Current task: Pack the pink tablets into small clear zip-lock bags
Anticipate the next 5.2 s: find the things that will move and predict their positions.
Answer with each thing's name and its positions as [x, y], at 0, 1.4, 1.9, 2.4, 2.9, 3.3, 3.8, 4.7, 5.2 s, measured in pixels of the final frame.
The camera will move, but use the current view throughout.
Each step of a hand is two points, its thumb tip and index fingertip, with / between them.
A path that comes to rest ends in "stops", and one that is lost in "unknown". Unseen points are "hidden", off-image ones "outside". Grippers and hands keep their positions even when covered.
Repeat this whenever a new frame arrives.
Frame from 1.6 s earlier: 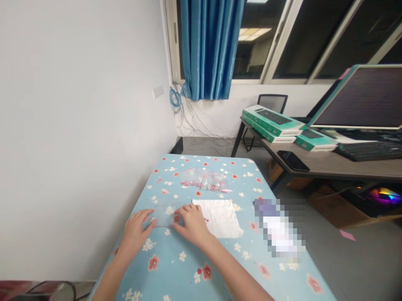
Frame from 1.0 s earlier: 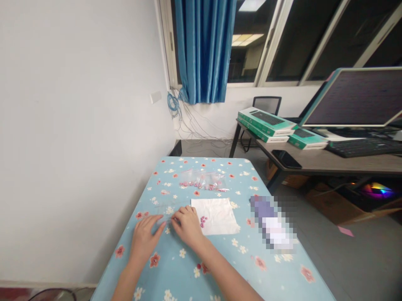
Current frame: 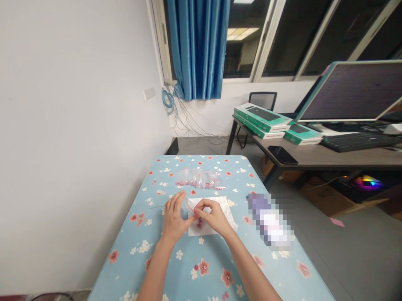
pink tablet: hidden [203, 217] [200, 207] [191, 203] hidden hidden hidden hidden hidden
pink tablet: hidden hidden hidden hidden hidden hidden [200, 216] [198, 197] [192, 200]
left hand: [194, 211]/[185, 193] [192, 211]/[183, 195] [195, 213]/[187, 197] [194, 212]/[188, 197] [190, 208]/[183, 195] [183, 204]/[183, 194] [175, 200]/[179, 194] [183, 205]/[181, 193] [191, 209]/[184, 193]
right hand: [197, 210]/[196, 213] [203, 218]/[203, 218] [201, 206]/[200, 207] [192, 203]/[191, 203] [204, 200]/[202, 200] [204, 216]/[200, 214] [202, 217]/[199, 217] [199, 197]/[197, 197] [193, 201]/[191, 201]

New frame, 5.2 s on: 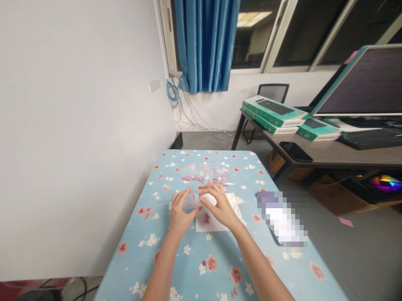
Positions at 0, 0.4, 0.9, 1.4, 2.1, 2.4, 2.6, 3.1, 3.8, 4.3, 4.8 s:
pink tablet: hidden hidden hidden [207, 217] [210, 203] [206, 196] [201, 195] [194, 197] hidden hidden hidden
left hand: [198, 205]/[192, 189] [196, 205]/[192, 192] [196, 205]/[186, 190] [186, 195]/[184, 192] [185, 194]/[192, 193] [188, 196]/[195, 195] [188, 197]/[195, 194] [189, 198]/[194, 195] [187, 196]/[195, 194] [182, 193]/[190, 191] [181, 191]/[190, 191]
right hand: [201, 198]/[199, 197] [196, 202]/[194, 200] [213, 204]/[210, 203] [209, 219]/[208, 216] [211, 203]/[210, 204] [207, 196]/[206, 196] [201, 194]/[200, 194] [196, 196]/[194, 195] [205, 194]/[203, 194] [210, 213]/[206, 212] [208, 216]/[204, 216]

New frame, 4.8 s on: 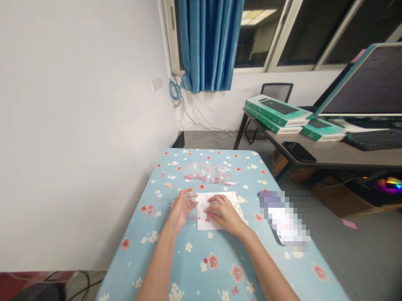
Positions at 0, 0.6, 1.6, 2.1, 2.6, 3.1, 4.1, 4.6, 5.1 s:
pink tablet: hidden [208, 211] [195, 193] hidden hidden hidden hidden hidden hidden
pink tablet: hidden hidden hidden hidden hidden [206, 215] [198, 191] [193, 193] hidden
right hand: [210, 214]/[206, 214] [210, 211]/[208, 212] [196, 193]/[196, 195] [207, 194]/[206, 195] [212, 215]/[208, 213] [210, 216]/[207, 216] [199, 191]/[199, 191] [195, 193]/[193, 193] [196, 192]/[194, 193]

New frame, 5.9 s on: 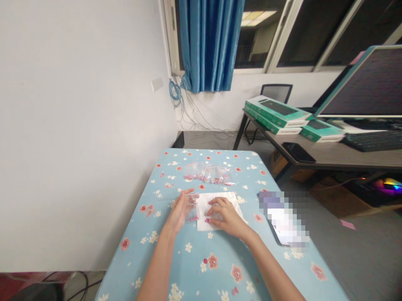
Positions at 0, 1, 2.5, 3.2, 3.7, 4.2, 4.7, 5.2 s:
pink tablet: hidden [207, 218] [190, 194] hidden hidden hidden hidden hidden
pink tablet: hidden hidden [206, 220] [206, 220] [206, 220] [209, 216] [209, 210] [204, 196]
left hand: [184, 191]/[194, 190] [184, 190]/[193, 190] [184, 191]/[194, 191] [183, 190]/[192, 190] [182, 191]/[192, 190] [182, 191]/[188, 189] [192, 197]/[187, 189] [199, 204]/[190, 189]
right hand: [210, 221]/[207, 218] [210, 221]/[207, 218] [191, 193]/[190, 195] [208, 212]/[208, 211] [211, 223]/[209, 220] [209, 217]/[210, 217] [210, 212]/[209, 213] [204, 197]/[204, 197]

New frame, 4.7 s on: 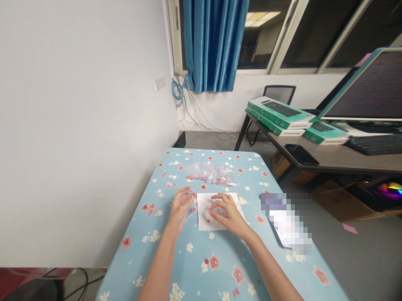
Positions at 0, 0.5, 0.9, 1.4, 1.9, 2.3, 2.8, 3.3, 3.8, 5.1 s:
pink tablet: [210, 210] [206, 196] [194, 195] [193, 197] hidden hidden hidden hidden hidden hidden
pink tablet: [209, 221] [209, 221] [209, 221] [209, 221] [209, 221] [212, 223] [210, 221] [206, 205] [191, 196] hidden
left hand: [194, 197]/[189, 188] [201, 204]/[192, 189] [204, 208]/[196, 189] [204, 209]/[196, 190] [183, 190]/[190, 187] [174, 188]/[189, 186] [174, 187]/[190, 187] [177, 188]/[192, 187] [179, 188]/[194, 189] [173, 187]/[190, 186]
right hand: [211, 212]/[210, 213] [206, 197]/[206, 197] [195, 195]/[195, 196] [195, 197]/[193, 196] [212, 222]/[211, 219] [213, 224]/[211, 222] [213, 222]/[210, 221] [207, 206]/[206, 206] [192, 196]/[190, 195] [197, 227]/[196, 208]

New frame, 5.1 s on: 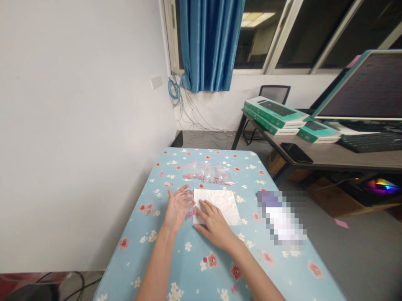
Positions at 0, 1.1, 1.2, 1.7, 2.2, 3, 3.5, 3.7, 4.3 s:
small clear zip-lock bag: [187, 206] [202, 210] [203, 210] [205, 215] [208, 214] [208, 216] [208, 217] [207, 217] [205, 219]
left hand: [171, 187]/[187, 186] [196, 196]/[195, 199] [199, 197]/[197, 199] [201, 198]/[203, 201] [202, 199]/[203, 206] [208, 203]/[203, 211] [210, 207]/[207, 208] [210, 207]/[205, 208] [209, 208]/[205, 213]
right hand: [195, 226]/[194, 207] [208, 207]/[206, 207] [211, 204]/[208, 206] [213, 202]/[211, 206] [216, 203]/[216, 212] [212, 205]/[213, 213] [211, 207]/[211, 216] stops

